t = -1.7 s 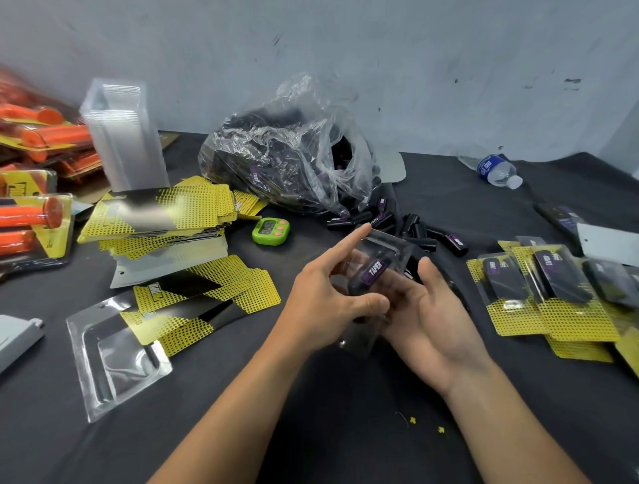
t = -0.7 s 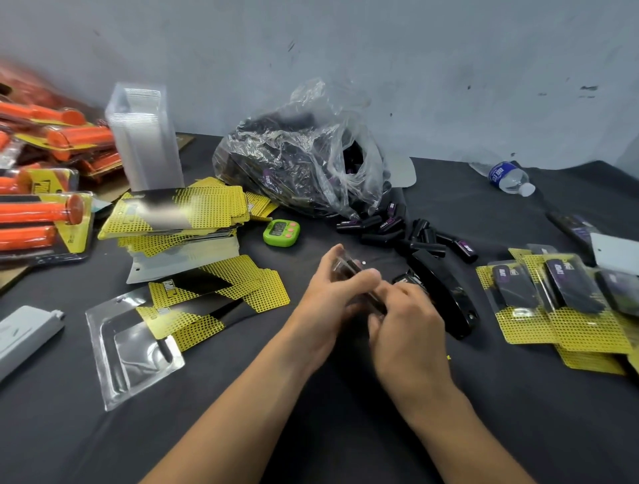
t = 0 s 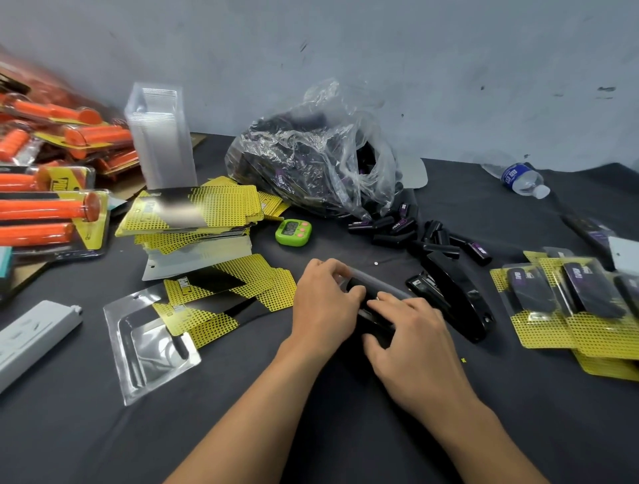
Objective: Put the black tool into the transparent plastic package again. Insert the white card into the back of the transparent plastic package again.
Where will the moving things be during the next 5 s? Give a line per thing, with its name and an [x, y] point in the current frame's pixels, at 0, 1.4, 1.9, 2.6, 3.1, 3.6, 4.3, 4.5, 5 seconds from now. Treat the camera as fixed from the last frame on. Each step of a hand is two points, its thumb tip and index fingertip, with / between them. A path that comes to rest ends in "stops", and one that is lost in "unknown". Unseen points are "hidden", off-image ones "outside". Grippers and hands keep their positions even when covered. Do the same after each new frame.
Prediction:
black tool with purple label: [370, 315] hidden [378, 303] [373, 304] hidden hidden hidden hidden hidden
transparent plastic blister package: [373, 297] [353, 309] [388, 303] [397, 319] [393, 316] [383, 305] [368, 296] [362, 294] [355, 288]
white card with yellow and black front: [217, 279] [315, 254] [454, 302] [444, 336] [436, 339] [430, 340] [414, 333] [406, 331] [397, 326]
left hand: [360, 283]/[353, 273] [291, 212]/[284, 187] [364, 272]/[376, 269] [379, 317]/[398, 282] [381, 321]/[397, 285] [385, 318]/[399, 284] [342, 296]/[357, 269] [338, 290]/[358, 270] [336, 276]/[342, 275]
right hand: [363, 337]/[365, 298] [361, 237]/[340, 231] [442, 339]/[451, 298] [444, 365]/[436, 332] [437, 378]/[429, 334] [426, 376]/[423, 329] [416, 371]/[413, 326] [408, 370]/[404, 320] [391, 359]/[392, 313]

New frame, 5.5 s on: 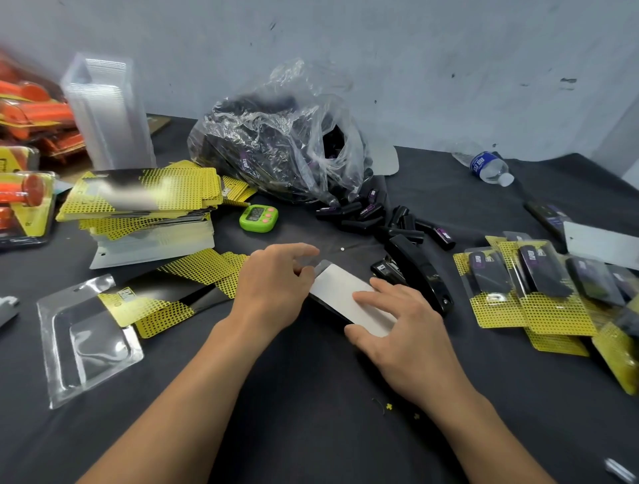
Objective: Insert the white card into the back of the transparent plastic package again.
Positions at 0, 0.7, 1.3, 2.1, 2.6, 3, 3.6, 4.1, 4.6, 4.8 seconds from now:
transparent plastic blister package: [321, 269] [319, 268] hidden hidden hidden hidden hidden [358, 304] [347, 320] hidden
white card with yellow and black front: [353, 301] [349, 304] [355, 313] [349, 302] [359, 291] [368, 302] [369, 300] [382, 288] [376, 292] [375, 294]
left hand: [304, 265]/[316, 247] [307, 270]/[317, 252] [304, 269]/[316, 261] [317, 286]/[314, 251] [325, 267]/[323, 263] [342, 280]/[344, 270] [336, 284]/[344, 274] [359, 283]/[364, 259] [362, 287]/[363, 247] [342, 285]/[363, 268]
right hand: [345, 329]/[349, 292] [333, 340]/[341, 278] [400, 324]/[394, 292] [382, 331]/[374, 306] [390, 328]/[382, 309] [363, 318]/[381, 295] [373, 310]/[368, 292] [381, 304]/[363, 296] [383, 303]/[378, 282] [380, 303]/[375, 286]

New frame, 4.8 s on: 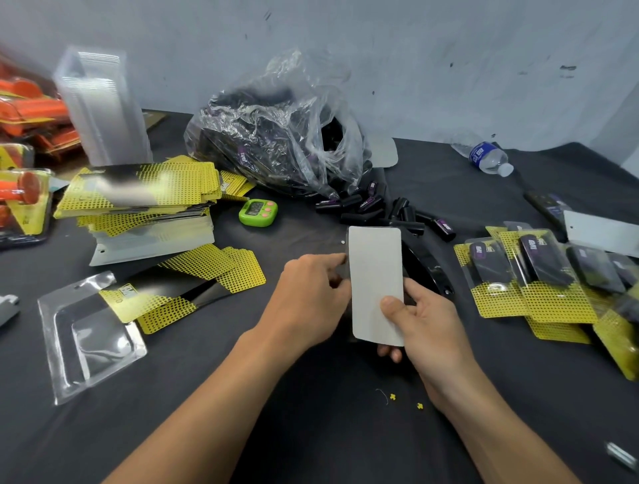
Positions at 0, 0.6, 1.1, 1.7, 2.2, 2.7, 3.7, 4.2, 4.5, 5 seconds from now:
white card with yellow and black front: [376, 285] [365, 290] [355, 293] [349, 276] [352, 287] [350, 284] [364, 282] [369, 280] [368, 276] [348, 263]
left hand: [344, 277]/[364, 260] [340, 284]/[343, 274] [324, 266]/[316, 290] [306, 245]/[296, 281] [306, 249]/[311, 233] [319, 241]/[299, 207] [334, 283]/[351, 285] [341, 301]/[368, 273] [352, 291]/[369, 269] [341, 264]/[332, 262]
right hand: [382, 295]/[377, 278] [373, 303]/[372, 275] [362, 305]/[356, 279] [342, 279]/[343, 260] [348, 290]/[352, 268] [350, 298]/[346, 271] [349, 294]/[373, 241] [356, 298]/[379, 243] [352, 291]/[383, 240] [359, 297]/[367, 297]

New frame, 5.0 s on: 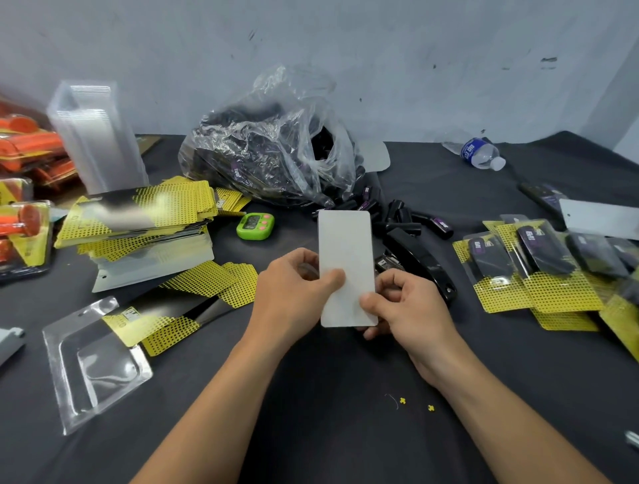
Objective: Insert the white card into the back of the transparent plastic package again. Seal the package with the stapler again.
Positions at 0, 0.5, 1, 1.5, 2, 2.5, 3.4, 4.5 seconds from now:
black tool with purple label: hidden hidden hidden [352, 247] [339, 253] [312, 248] [267, 220] [301, 225]
transparent plastic blister package: hidden hidden hidden [359, 260] [341, 262] [318, 255] [280, 229] [313, 226]
white card with yellow and black front: [347, 268] [339, 267] [324, 271] [360, 264] [341, 267] [316, 260] [281, 233] [313, 229]
black stapler: [418, 262] [418, 262] [418, 262] [418, 262] [418, 262] [404, 268] [364, 326] [339, 315]
left hand: [340, 270]/[331, 269] [332, 261]/[324, 246] [330, 272]/[304, 250] [353, 266]/[365, 266] [337, 265]/[344, 264] [314, 261]/[319, 252] [271, 231]/[275, 228] [304, 237]/[313, 231]
right hand: [361, 302]/[369, 301] [361, 303]/[364, 289] [321, 340]/[332, 286] [366, 284]/[354, 272] [366, 299]/[358, 299] [406, 277]/[409, 259] [358, 281]/[344, 311] [324, 327]/[336, 285]

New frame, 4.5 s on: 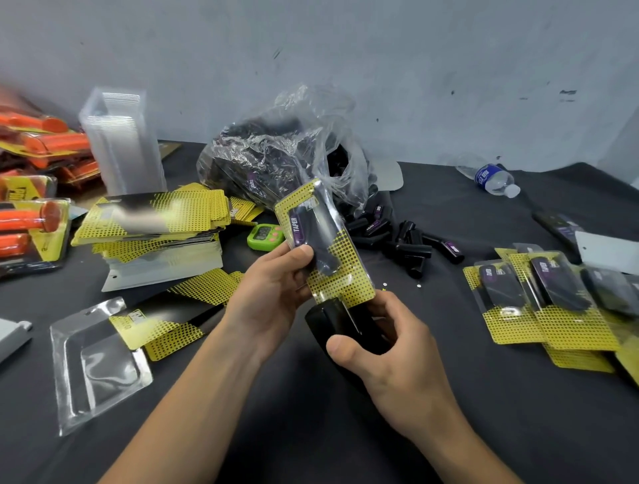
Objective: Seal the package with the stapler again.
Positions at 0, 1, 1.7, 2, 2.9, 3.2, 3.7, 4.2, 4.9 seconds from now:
black tool with purple label: [313, 240] [318, 239] [307, 237] [308, 238] [309, 243] [325, 249] [331, 252] stops
transparent plastic blister package: [324, 242] [329, 246] [318, 252] [317, 255] [316, 261] [328, 266] [332, 268] stops
white card with yellow and black front: [324, 245] [329, 248] [317, 255] [317, 258] [316, 264] [328, 268] [332, 271] stops
black stapler: [346, 337] [363, 351] [376, 349] [375, 353] [370, 360] [373, 358] stops
left hand: [315, 253]/[324, 248] [322, 253]/[331, 239] [311, 243]/[311, 243] [311, 246]/[312, 244] [314, 250]/[314, 248] [330, 259]/[334, 256] [336, 262]/[339, 260] stops
right hand: [329, 347]/[344, 304] [349, 323]/[351, 304] [371, 295]/[337, 331] [372, 314]/[337, 331] [364, 324]/[334, 342] [373, 319]/[337, 337] [354, 310]/[336, 335] [356, 315]/[340, 338] [341, 316]/[335, 338]

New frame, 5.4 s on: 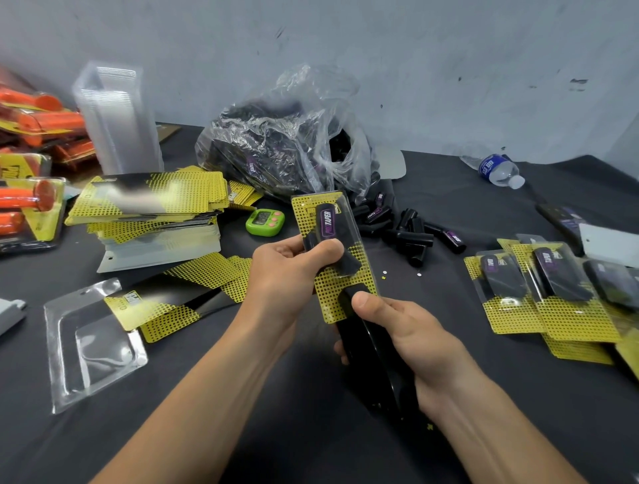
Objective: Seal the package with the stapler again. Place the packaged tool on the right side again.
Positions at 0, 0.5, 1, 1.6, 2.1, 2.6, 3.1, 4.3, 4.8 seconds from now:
black tool with purple label: [333, 237] [308, 232] [361, 224] [374, 219] [382, 220] [512, 203] [563, 272] hidden hidden
transparent plastic blister package: [334, 254] [317, 247] [367, 240] [377, 230] [382, 235] [508, 221] [556, 275] hidden hidden
white card with yellow and black front: [334, 257] [317, 252] [367, 243] [377, 232] [381, 238] [504, 228] [542, 284] hidden hidden
black stapler: [377, 351] [390, 320] [395, 335] [395, 335] [395, 335] [395, 335] [395, 335] hidden hidden
left hand: [336, 246]/[343, 244] [308, 239]/[317, 240] [357, 244]/[369, 246] [374, 278]/[376, 280] [375, 277]/[381, 254] [514, 262]/[510, 241] [526, 285]/[528, 261] [139, 214]/[156, 188] [83, 64]/[66, 70]
right hand: [353, 299]/[337, 316] [392, 269]/[399, 257] [375, 282]/[372, 267] [401, 269]/[404, 257] [399, 281]/[399, 275] [537, 268]/[543, 265] [554, 309]/[577, 322] [175, 203]/[157, 179] [135, 74]/[154, 104]

